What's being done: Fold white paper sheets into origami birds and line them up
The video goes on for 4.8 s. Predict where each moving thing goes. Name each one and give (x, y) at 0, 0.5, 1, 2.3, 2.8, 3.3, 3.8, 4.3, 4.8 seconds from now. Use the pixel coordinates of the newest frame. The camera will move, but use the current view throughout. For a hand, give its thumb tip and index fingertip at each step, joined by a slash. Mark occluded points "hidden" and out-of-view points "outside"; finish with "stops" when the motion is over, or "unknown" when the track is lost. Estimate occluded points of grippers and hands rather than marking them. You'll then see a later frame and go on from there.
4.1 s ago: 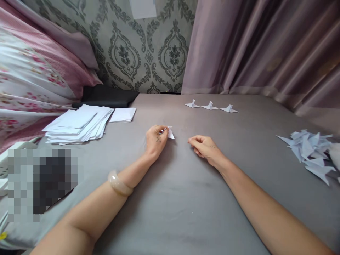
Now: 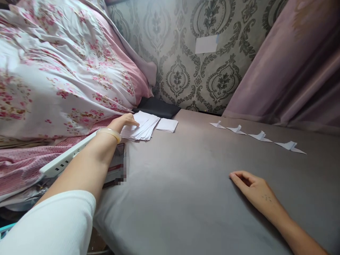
white paper sheet: (135, 125) (134, 123) (151, 94) (224, 162) (237, 212) (236, 192) (226, 175) (221, 176) (223, 171)
right hand: (230, 175)/(229, 178) (230, 175)/(229, 178) (229, 173)/(228, 177) (241, 173)/(236, 175) (238, 179)/(233, 180) (261, 164)/(258, 166) (247, 179)/(241, 165) (240, 188)/(227, 184) (233, 179)/(230, 184)

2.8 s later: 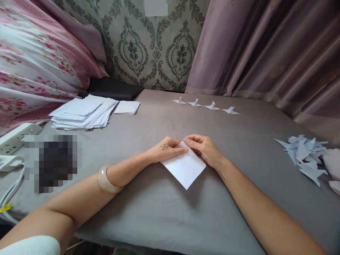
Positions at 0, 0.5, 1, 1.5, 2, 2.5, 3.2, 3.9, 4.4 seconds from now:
white paper sheet: (184, 165) (184, 151) (178, 140) (176, 142) (177, 137) stops
left hand: (189, 151)/(186, 155) (185, 138)/(183, 142) (174, 130)/(169, 137) (170, 133)/(169, 125) (172, 140)/(165, 145) (170, 140)/(164, 143) (168, 139)/(165, 143) stops
right hand: (186, 140)/(184, 143) (204, 125)/(204, 128) (196, 140)/(192, 130) (192, 148)/(183, 148) (187, 142)/(186, 147) (187, 141)/(190, 147) stops

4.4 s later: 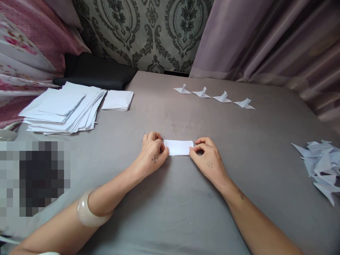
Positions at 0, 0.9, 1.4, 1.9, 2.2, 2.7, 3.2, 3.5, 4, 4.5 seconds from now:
left hand: (167, 148)/(164, 153) (166, 147)/(163, 154) (166, 147)/(164, 153) (166, 146)/(163, 153) (166, 146)/(163, 153) (167, 147)/(164, 149) (167, 152)/(171, 154) (159, 161)/(169, 159) (154, 163)/(168, 159) (153, 164)/(163, 162)
right hand: (192, 149)/(193, 154) (192, 149)/(194, 154) (192, 148)/(194, 154) (191, 148)/(194, 154) (191, 148)/(194, 154) (193, 149)/(195, 147) (191, 159)/(183, 157) (178, 168)/(177, 158) (161, 173)/(168, 153) (187, 168)/(191, 153)

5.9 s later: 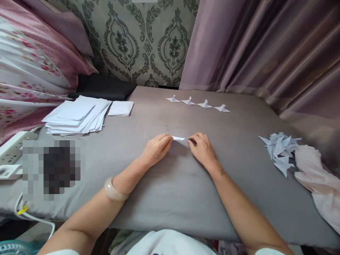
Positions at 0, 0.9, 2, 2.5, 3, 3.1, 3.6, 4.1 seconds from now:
left hand: (171, 141)/(174, 142) (171, 143)/(177, 143) (171, 142)/(170, 148) stops
right hand: (193, 141)/(190, 138) (188, 144)/(179, 142) (180, 143)/(180, 147) stops

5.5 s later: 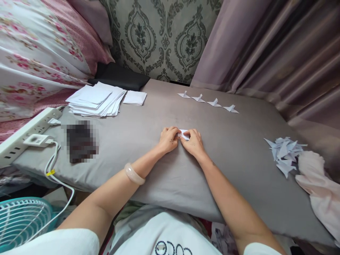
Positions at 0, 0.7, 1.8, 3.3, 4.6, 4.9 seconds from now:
left hand: (176, 137)/(181, 134) (176, 138)/(182, 137) (179, 138)/(180, 139) (177, 134)/(176, 136) stops
right hand: (181, 137)/(184, 136) (186, 138)/(184, 135) (187, 138)/(183, 137) (187, 137)/(187, 142) stops

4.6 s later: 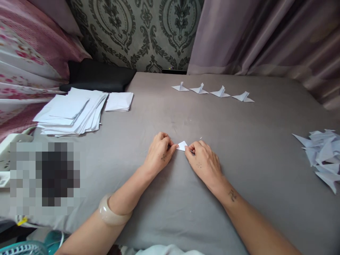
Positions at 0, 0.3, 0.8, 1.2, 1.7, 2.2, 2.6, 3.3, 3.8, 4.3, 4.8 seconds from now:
left hand: (176, 145)/(173, 147) (176, 145)/(173, 147) (177, 145)/(173, 147) (176, 145)/(177, 143) (177, 151)/(184, 151) (167, 155)/(175, 152) (168, 155)/(176, 150) (172, 150)/(176, 150) (177, 149)/(178, 150) (179, 151)/(184, 147) (184, 150)/(181, 143)
right hand: (188, 148)/(191, 153) (188, 148)/(192, 154) (189, 148)/(193, 154) (192, 150)/(196, 152) (190, 153)/(181, 148) (187, 159)/(178, 154) (186, 159)/(178, 153) (189, 159)/(181, 156) (197, 148)/(190, 144) (190, 150)/(191, 140) (190, 155)/(189, 140)

